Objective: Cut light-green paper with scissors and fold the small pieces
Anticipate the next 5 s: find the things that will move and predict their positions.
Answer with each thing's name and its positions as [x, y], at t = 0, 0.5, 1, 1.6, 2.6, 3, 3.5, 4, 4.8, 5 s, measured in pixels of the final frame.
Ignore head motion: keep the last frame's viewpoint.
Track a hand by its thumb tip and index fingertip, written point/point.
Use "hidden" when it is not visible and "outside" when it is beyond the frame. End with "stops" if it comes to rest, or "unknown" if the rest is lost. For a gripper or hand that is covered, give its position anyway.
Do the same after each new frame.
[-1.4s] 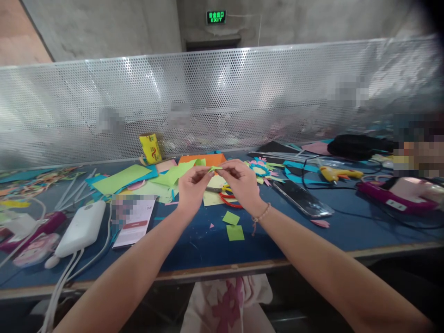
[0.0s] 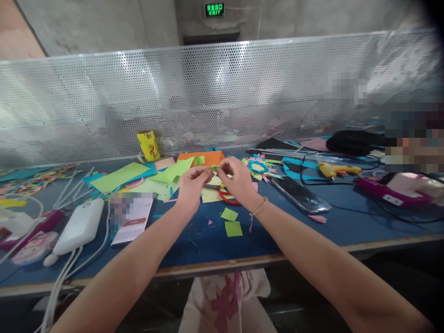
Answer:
right hand: [219, 169]/[220, 171] [217, 170]/[217, 170] [215, 171]/[216, 170] [215, 169]/[214, 170] [217, 166]/[216, 162] [218, 167]/[218, 165] [215, 170]/[215, 164] stops

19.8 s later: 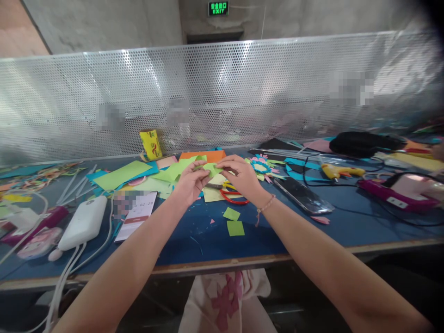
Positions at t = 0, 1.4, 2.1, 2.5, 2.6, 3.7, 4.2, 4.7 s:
left hand: [210, 171]/[204, 162] [213, 169]/[212, 165] [214, 172]/[214, 170] stops
right hand: [221, 170]/[214, 168] [217, 169]/[215, 166] [219, 172]/[217, 169] [216, 177]/[218, 168] [217, 177]/[219, 169] [223, 173]/[218, 171] [215, 178]/[215, 168] [214, 178]/[215, 172]

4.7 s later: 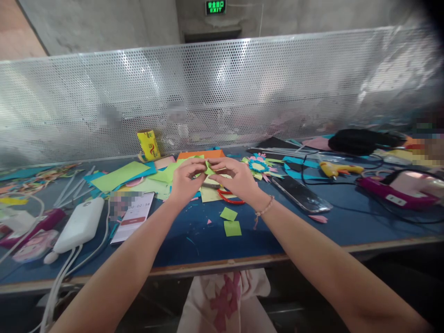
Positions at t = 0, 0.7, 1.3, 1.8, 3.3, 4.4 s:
left hand: [205, 173]/[209, 171] [205, 173]/[209, 171] [210, 177]/[213, 174] [205, 175]/[213, 174] [203, 175]/[203, 179] [203, 174]/[202, 184]
right hand: [210, 178]/[211, 172] [211, 175]/[210, 171] [215, 169]/[215, 168] [213, 169]/[218, 165] [212, 180]/[208, 173] [214, 175]/[210, 178]

